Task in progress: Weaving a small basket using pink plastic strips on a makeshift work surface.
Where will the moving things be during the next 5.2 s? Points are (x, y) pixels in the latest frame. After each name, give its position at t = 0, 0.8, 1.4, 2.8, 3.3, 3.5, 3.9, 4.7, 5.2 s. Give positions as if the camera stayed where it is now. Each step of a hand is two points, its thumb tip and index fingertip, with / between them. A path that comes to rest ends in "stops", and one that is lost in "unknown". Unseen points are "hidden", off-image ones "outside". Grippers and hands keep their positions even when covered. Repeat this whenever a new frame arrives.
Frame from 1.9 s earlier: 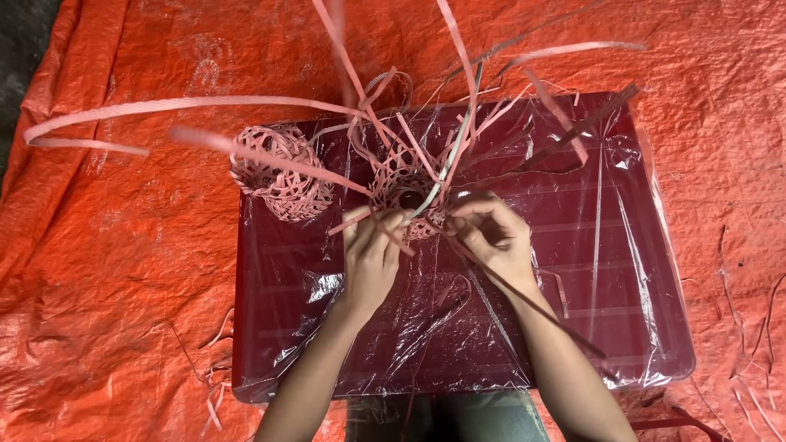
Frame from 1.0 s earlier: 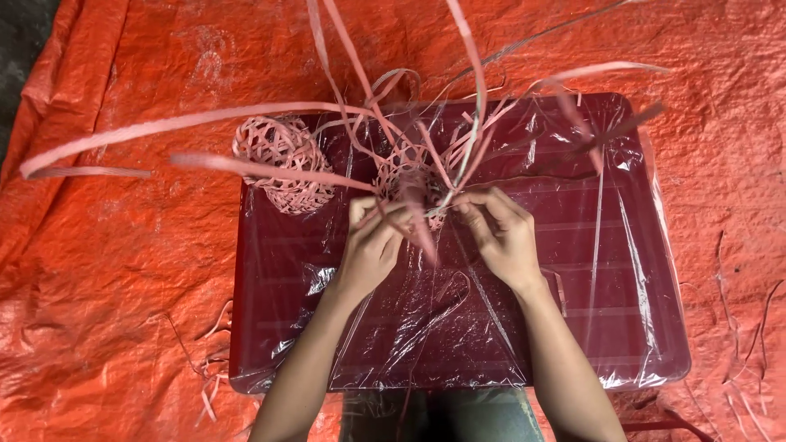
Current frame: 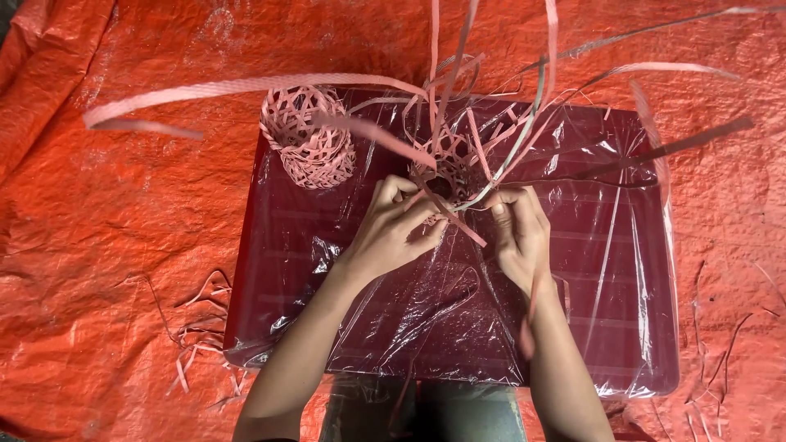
left hand: (442, 223)/(442, 221) (441, 213)/(446, 210) (436, 220)/(448, 207) (449, 216)/(450, 216) (444, 216)/(448, 209) (443, 218)/(447, 214) (422, 227)/(436, 217) (426, 211)/(438, 202) (425, 205)/(443, 191)
right hand: (501, 204)/(492, 208) (470, 211)/(470, 213) (472, 205)/(470, 204) (478, 208)/(471, 215) (469, 203)/(466, 205) (471, 203)/(467, 203) (470, 200)/(467, 200) (474, 195)/(474, 193) (472, 187)/(469, 188)

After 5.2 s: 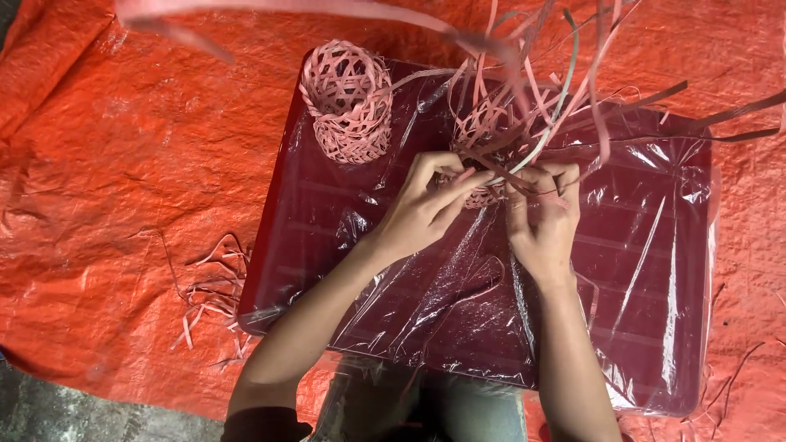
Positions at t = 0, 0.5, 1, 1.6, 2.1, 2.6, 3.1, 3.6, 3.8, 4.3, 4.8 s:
left hand: (464, 192)/(488, 180) (462, 193)/(450, 126) (479, 208)/(466, 108) (481, 213)/(466, 122) (488, 220)/(468, 119) (480, 200)/(450, 135) (482, 199)/(458, 117) (471, 203)/(492, 193) (489, 197)/(499, 186) (496, 196)/(507, 188) (468, 204)/(504, 188)
right hand: (518, 179)/(515, 180) (518, 181)/(520, 182) (520, 181)/(520, 181) (512, 188)/(518, 180) (504, 189)/(516, 176) (505, 190)/(518, 181) (502, 190)/(517, 180) (502, 187)/(513, 175) stops

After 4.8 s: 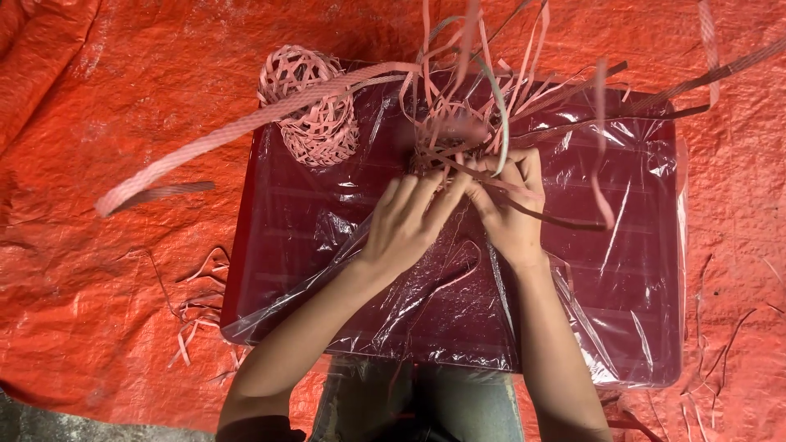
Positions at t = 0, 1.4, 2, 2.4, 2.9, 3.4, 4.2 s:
unfinished pink woven basket with long loose strips: (451, 145) (440, 145) (446, 142) (446, 145) (448, 144) (446, 137) (444, 128)
left hand: (437, 196)/(467, 177) (451, 200)/(472, 187) (460, 207)/(474, 183) (457, 211)/(465, 186) (449, 216)/(465, 184) (452, 193)/(465, 188) (449, 174)/(454, 169)
right hand: (460, 178)/(476, 165) (499, 180)/(503, 174) (487, 181)/(492, 176) (475, 191)/(482, 180) (488, 184)/(501, 178) (484, 210)/(496, 196) (497, 214)/(498, 192)

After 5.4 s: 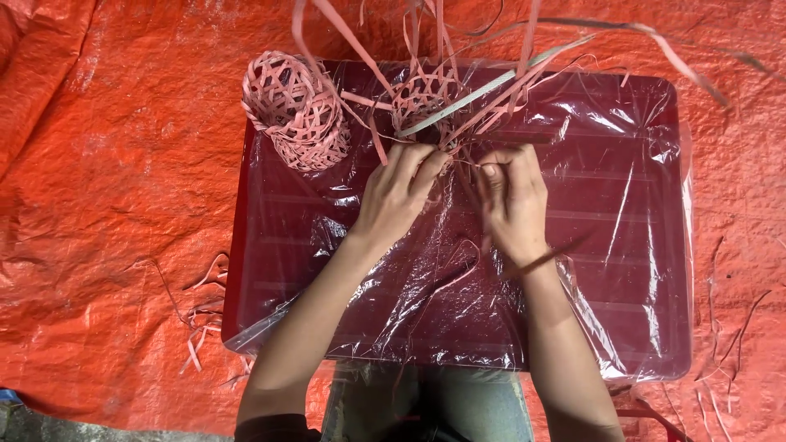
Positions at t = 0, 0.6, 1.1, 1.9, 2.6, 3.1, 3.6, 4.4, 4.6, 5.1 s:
unfinished pink woven basket with long loose strips: (430, 113) (430, 110) (432, 111) (434, 117) (435, 114) (435, 112) (427, 101) stops
left hand: (432, 168)/(441, 158) (425, 171)/(444, 154) (431, 172)/(446, 156) (443, 170)/(415, 151) (425, 157)/(420, 147) (433, 150)/(425, 141) (437, 145)/(437, 134) (436, 157)/(444, 147) (429, 155)/(439, 138) (419, 146)/(429, 131)
right hand: (494, 162)/(488, 165) (486, 140)/(494, 141) (486, 134)/(489, 135) (451, 162)/(464, 152) (462, 146)/(472, 140) (455, 155)/(453, 158) (453, 148)/(457, 149) (457, 144)/(456, 136) (459, 146)/(469, 128) (442, 146)/(460, 138)

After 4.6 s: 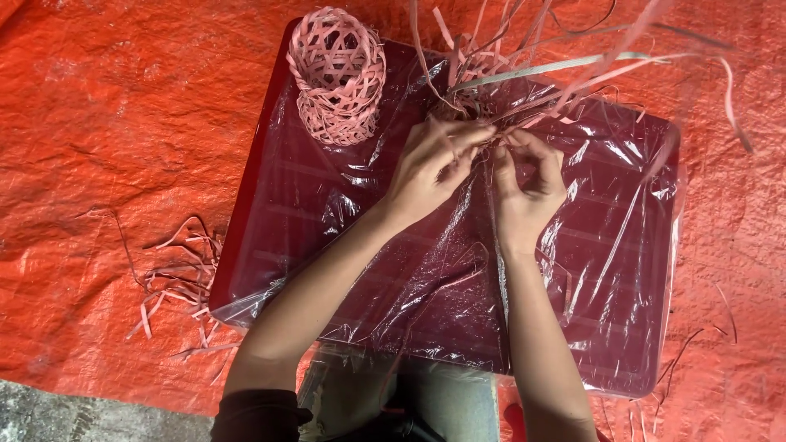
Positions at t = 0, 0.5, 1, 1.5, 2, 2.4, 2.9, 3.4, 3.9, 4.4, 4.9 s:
unfinished pink woven basket with long loose strips: (475, 93) (476, 97) (476, 101) (477, 112) (470, 123) (472, 122) (472, 121) (475, 125) (482, 141) (478, 147) (476, 140)
left hand: (468, 152)/(488, 136) (461, 141)/(476, 128) (471, 144)/(489, 135) (465, 168)/(477, 166) (468, 175)/(485, 169) (479, 190)/(481, 184) (466, 166)/(500, 151) (474, 187)/(504, 175) (433, 122)/(436, 97) (446, 149)/(451, 94) (461, 179)/(443, 104)
right hand: (500, 148)/(515, 133) (483, 145)/(501, 141) (474, 139)/(501, 138) (478, 155)/(507, 157) (484, 172)/(514, 156) (484, 168)/(507, 162) (489, 159)/(512, 164) (499, 155)/(514, 160) (534, 166)/(567, 147) (534, 158)/(538, 151) (530, 153)/(531, 147)

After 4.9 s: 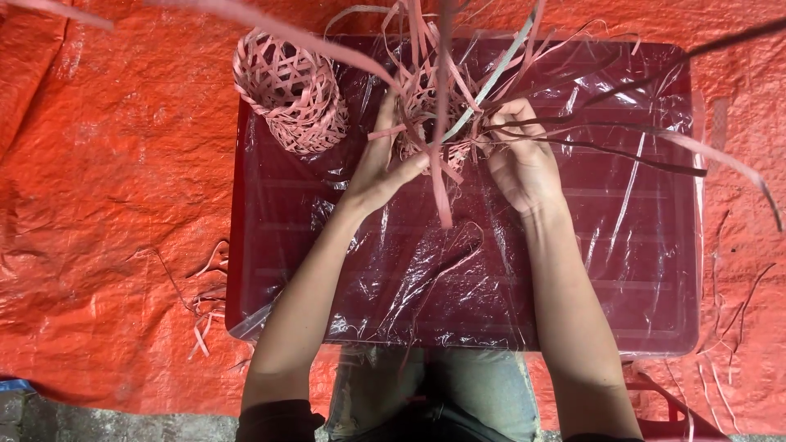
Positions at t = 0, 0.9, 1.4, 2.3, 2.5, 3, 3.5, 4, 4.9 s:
unfinished pink woven basket with long loose strips: (436, 120) (438, 116) (433, 112) (436, 114) (436, 114) (431, 127) (418, 144) stops
left hand: (425, 164)/(397, 90) (438, 153)/(415, 160) (428, 139)/(430, 144) (431, 147)/(438, 141) (436, 149)/(440, 142) (343, 121)/(356, 90) (344, 113)/(383, 89) (357, 127)/(379, 98) (360, 131)/(393, 100)
right hand: (496, 120)/(498, 114) (495, 118)/(501, 112) (493, 119)/(497, 111) (495, 115)/(500, 115) (498, 114)/(502, 112) (492, 112)/(499, 118) (465, 135)/(464, 121) (480, 139)/(479, 122) (475, 133)/(493, 118)

